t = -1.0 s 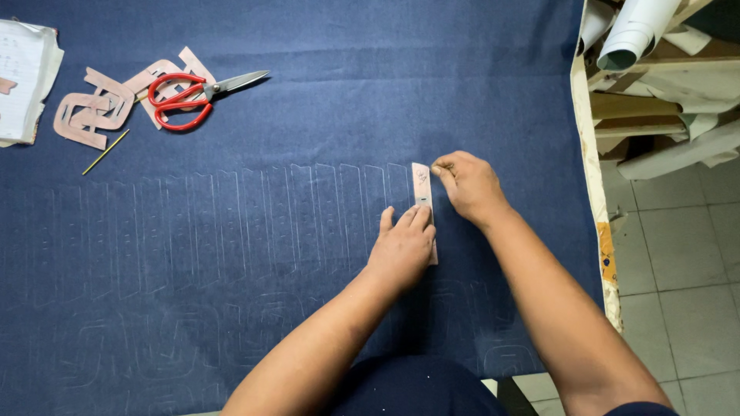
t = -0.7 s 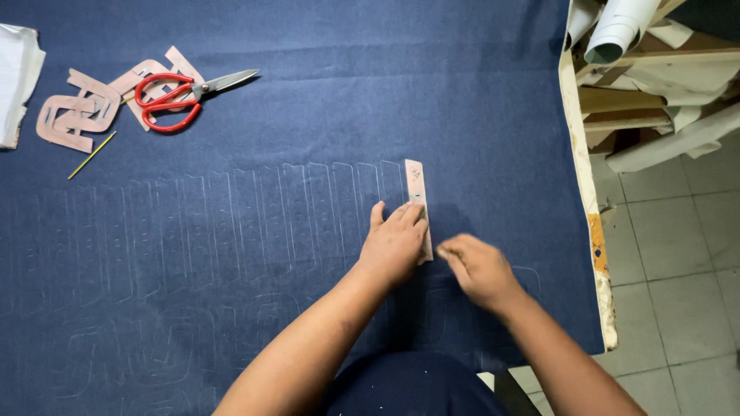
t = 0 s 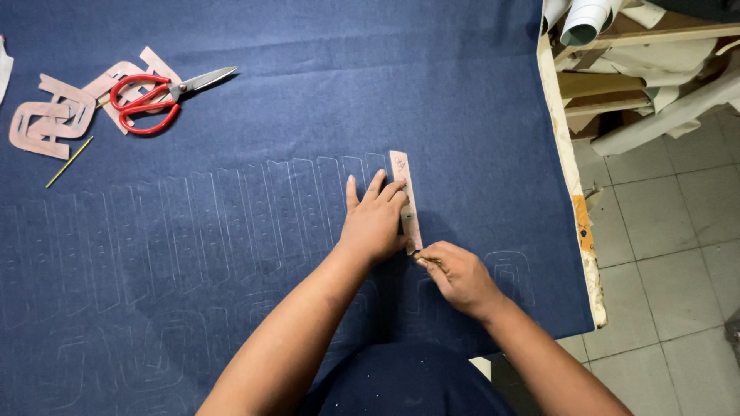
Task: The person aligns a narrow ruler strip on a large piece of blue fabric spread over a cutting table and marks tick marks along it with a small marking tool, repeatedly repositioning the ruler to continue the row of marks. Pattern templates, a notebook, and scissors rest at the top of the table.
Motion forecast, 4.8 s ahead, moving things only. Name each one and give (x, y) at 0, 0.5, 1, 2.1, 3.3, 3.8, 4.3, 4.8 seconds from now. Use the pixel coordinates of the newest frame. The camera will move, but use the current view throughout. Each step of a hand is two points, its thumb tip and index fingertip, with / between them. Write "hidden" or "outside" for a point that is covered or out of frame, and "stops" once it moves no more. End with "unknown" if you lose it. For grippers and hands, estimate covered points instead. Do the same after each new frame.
narrow pink ruler strip: (407, 203) (404, 202) (405, 201) (407, 202) (430, 201) (432, 201) (427, 198) (427, 193)
small thin marking tool: (421, 258) (414, 239) (419, 214) (417, 184) (455, 234) (456, 236) (429, 196) (417, 151)
left hand: (407, 242)/(405, 198) (391, 212)/(404, 206) (401, 223)/(402, 208) (401, 227)/(398, 214) (419, 222)/(424, 193) (436, 247)/(431, 199) (437, 237)/(426, 203) (441, 235)/(434, 212)
right hand: (423, 262)/(418, 256) (417, 242)/(414, 236) (427, 213)/(423, 211) (418, 182)/(414, 178) (443, 250)/(444, 218) (446, 247)/(445, 219) (429, 191)/(428, 191) (414, 144)/(413, 142)

